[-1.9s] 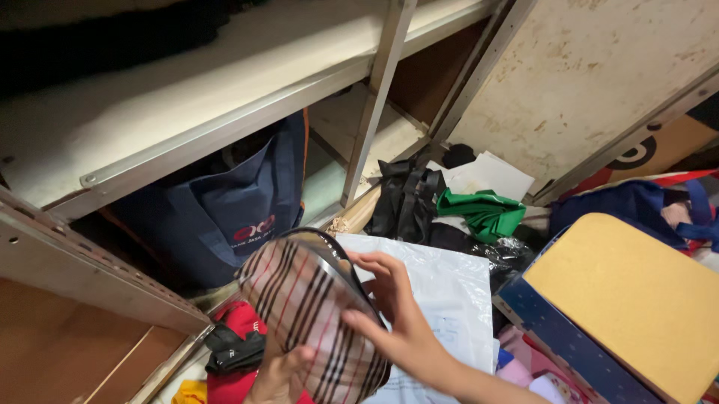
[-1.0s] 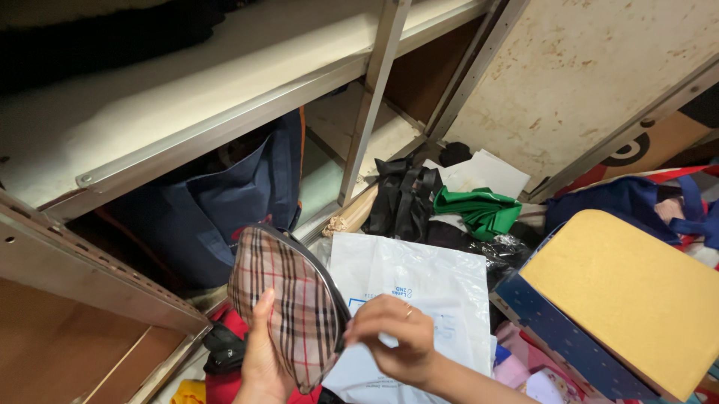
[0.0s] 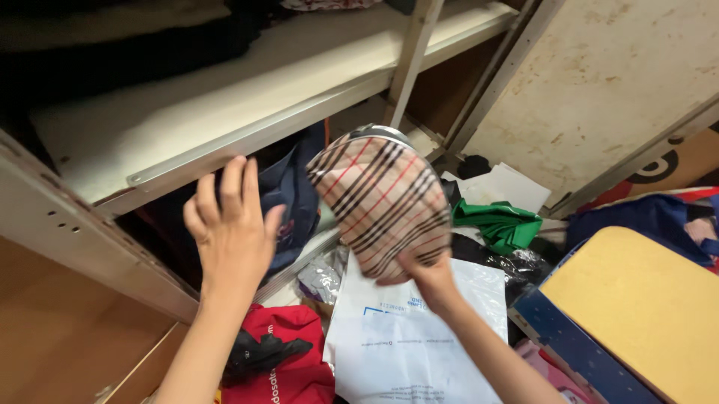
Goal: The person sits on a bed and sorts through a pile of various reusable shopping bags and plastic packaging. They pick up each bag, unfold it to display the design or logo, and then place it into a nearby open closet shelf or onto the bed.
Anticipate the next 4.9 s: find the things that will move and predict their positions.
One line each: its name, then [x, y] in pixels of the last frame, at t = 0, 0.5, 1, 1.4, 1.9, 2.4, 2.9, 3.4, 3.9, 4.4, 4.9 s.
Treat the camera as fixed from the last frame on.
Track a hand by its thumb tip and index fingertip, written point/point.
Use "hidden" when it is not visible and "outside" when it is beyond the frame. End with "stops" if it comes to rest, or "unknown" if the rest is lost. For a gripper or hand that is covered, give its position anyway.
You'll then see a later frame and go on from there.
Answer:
plaid zip pouch: [382, 202] [280, 205] [232, 192] [240, 185] [294, 143] stops
navy tote bag with orange sides: [281, 196] [226, 234] [271, 231] [277, 231] [266, 214] [319, 194] stops
green tote bag: [498, 223] [498, 223] [498, 223] [498, 223] [498, 223] [498, 223] [493, 209] [468, 228] [414, 243] [359, 248] [393, 219]
left hand: [280, 213]/[256, 172] [286, 259]/[291, 239] [245, 211]/[250, 203] [243, 210]/[254, 208] [207, 186]/[200, 175] [291, 197]/[266, 192] [394, 226]/[375, 216] [409, 278]/[404, 250] [386, 242]/[372, 227] [334, 227]/[339, 230] [317, 224]/[298, 207]
right hand: [400, 257]/[401, 232] [338, 196]/[320, 193] [266, 182]/[250, 164] [271, 170]/[254, 155] [270, 226]/[247, 181] [329, 212]/[315, 196] [515, 216]/[519, 204] [506, 207]/[493, 201] [453, 229]/[451, 220] [403, 251]/[409, 209] [465, 217]/[471, 198]

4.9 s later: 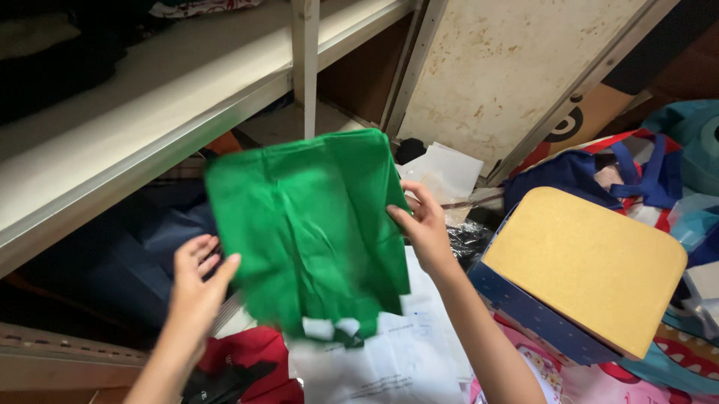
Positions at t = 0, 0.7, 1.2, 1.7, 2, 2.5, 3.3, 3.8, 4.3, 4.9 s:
green tote bag: [309, 230] [280, 221] [336, 279] [324, 269] [327, 265] [332, 280] [330, 307] [304, 338] [303, 341] [295, 390]
black tote bag: [369, 194] [369, 194] [369, 194] [369, 194] [369, 194] [369, 194] [369, 194] [369, 194] [377, 201] [315, 275]
left hand: [234, 251]/[214, 236] [247, 278]/[247, 249] [236, 292]/[292, 275] [267, 297]/[264, 263] [264, 299]/[262, 272] [286, 296]/[241, 241] [259, 305]/[247, 288] [258, 348]/[236, 322] [252, 346]/[211, 328] [298, 291]/[293, 274]
right hand: [391, 210]/[393, 189] [338, 299]/[315, 273] [398, 283]/[373, 255] [422, 289]/[379, 245] [411, 261]/[403, 225] [399, 250]/[418, 213] [368, 270]/[375, 241] [362, 272]/[365, 257] [408, 201]/[406, 198] [374, 256]/[363, 230]

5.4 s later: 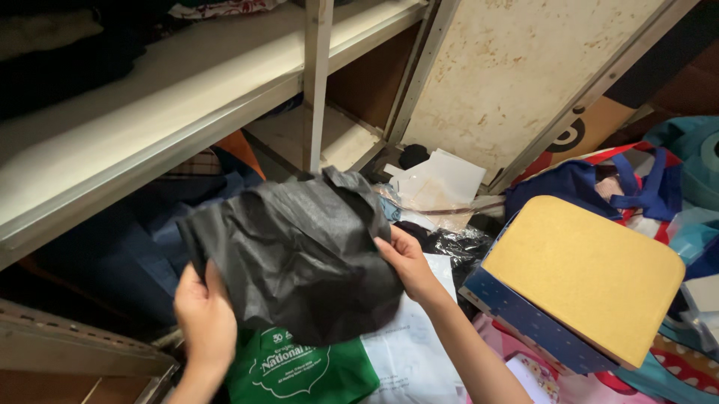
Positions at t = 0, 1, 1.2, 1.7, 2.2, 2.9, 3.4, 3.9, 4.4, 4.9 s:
green tote bag: [298, 365] [298, 365] [298, 365] [298, 365] [298, 365] [332, 333] [338, 326] [275, 296] [362, 268] outside
black tote bag: [298, 258] [331, 272] [322, 282] [344, 264] [244, 303] [284, 330] [271, 328] [315, 261] [406, 216] outside
left hand: [211, 258]/[226, 264] [285, 305]/[264, 268] [252, 293]/[245, 262] [241, 287]/[228, 260] [224, 276]/[239, 264] [238, 335]/[222, 337] [236, 353]/[222, 347] [268, 277]/[264, 254] [367, 200]/[380, 203] [523, 338]/[493, 267]
right hand: [376, 242]/[366, 235] [365, 270]/[345, 266] [394, 263]/[358, 261] [417, 214]/[422, 197] [306, 391]/[287, 343] [329, 318]/[337, 286] [366, 267]/[377, 233] [400, 220]/[374, 220] [410, 256]/[399, 240] outside/[591, 400]

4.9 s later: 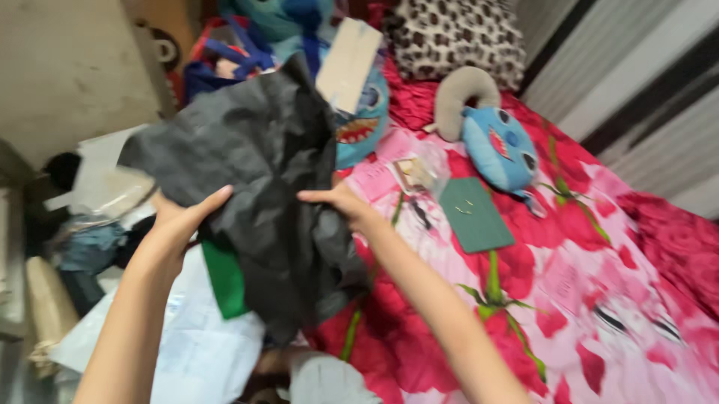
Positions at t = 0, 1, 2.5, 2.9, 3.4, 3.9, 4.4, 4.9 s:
black tote bag: [264, 191] [472, 263] stops
pink unicorn drawstring bag: [301, 220] [301, 220] [5, 388] [197, 316] [241, 258] [279, 240] [262, 234] [200, 288]
left hand: [227, 193]/[175, 174] [268, 243]/[255, 240] [21, 399]/outside [160, 327]/[148, 290] [192, 279]/[191, 264] [259, 304]/[244, 286] [212, 321]/[210, 318] [131, 308]/[152, 302]
right hand: [301, 198]/[297, 184] [418, 208]/[420, 186] [41, 332]/[20, 310] [224, 276]/[207, 253] [284, 240]/[272, 222] [330, 180]/[313, 182] [341, 168]/[342, 161] [323, 177]/[330, 175]

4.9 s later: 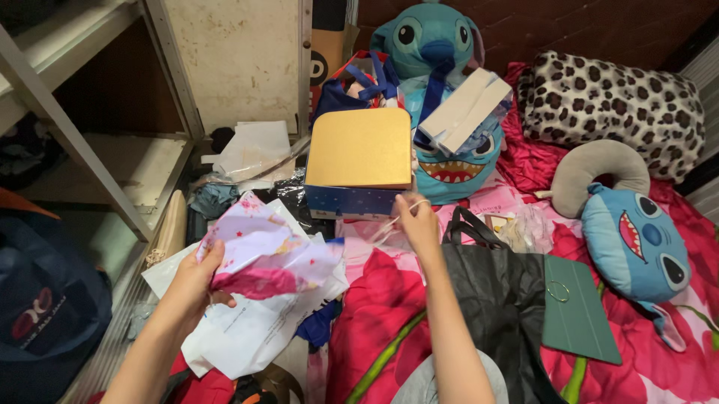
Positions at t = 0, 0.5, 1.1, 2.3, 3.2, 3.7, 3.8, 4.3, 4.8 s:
pink unicorn drawstring bag: [270, 252] [289, 260] [305, 271] [302, 311] [291, 246] [306, 244] [302, 242] [280, 247] [297, 218]
left hand: [219, 243]/[234, 247] [240, 234]/[273, 244] [249, 278]/[240, 274] [281, 265]/[277, 252] [257, 249]/[253, 228] [278, 259]/[270, 256] [282, 264]/[273, 245] [226, 233]/[218, 222] [243, 257]/[253, 229]
right hand: [399, 198]/[408, 199] [307, 261]/[295, 221] [379, 213]/[382, 204] [323, 239]/[309, 220] [349, 242]/[343, 219] [343, 231]/[351, 215] [343, 231]/[349, 216] [342, 265]/[336, 200] [345, 236]/[345, 210]

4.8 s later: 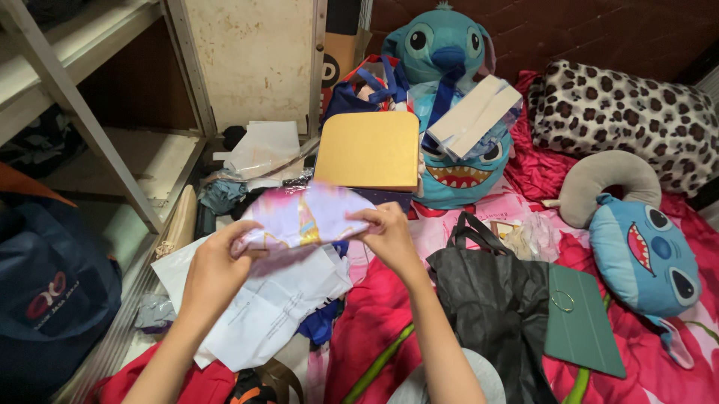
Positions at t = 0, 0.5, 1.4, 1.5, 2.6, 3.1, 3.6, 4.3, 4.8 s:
navy tote bag with orange sides: [52, 281] [52, 281] [52, 281] [52, 281] outside outside outside outside outside
pink unicorn drawstring bag: [303, 219] [294, 260] [297, 255] [280, 247] outside outside outside outside [9, 223]
left hand: [249, 255]/[260, 228] [259, 244]/[248, 243] [273, 259]/[262, 244] [251, 250]/[255, 242] outside/[8, 278] outside outside outside outside
right hand: [350, 239]/[351, 213] [330, 231]/[342, 225] [305, 242]/[309, 223] [286, 263]/[291, 242] [15, 241]/[3, 240] [26, 242]/[14, 239] [0, 260]/[20, 157] outside [136, 199]/[143, 161]

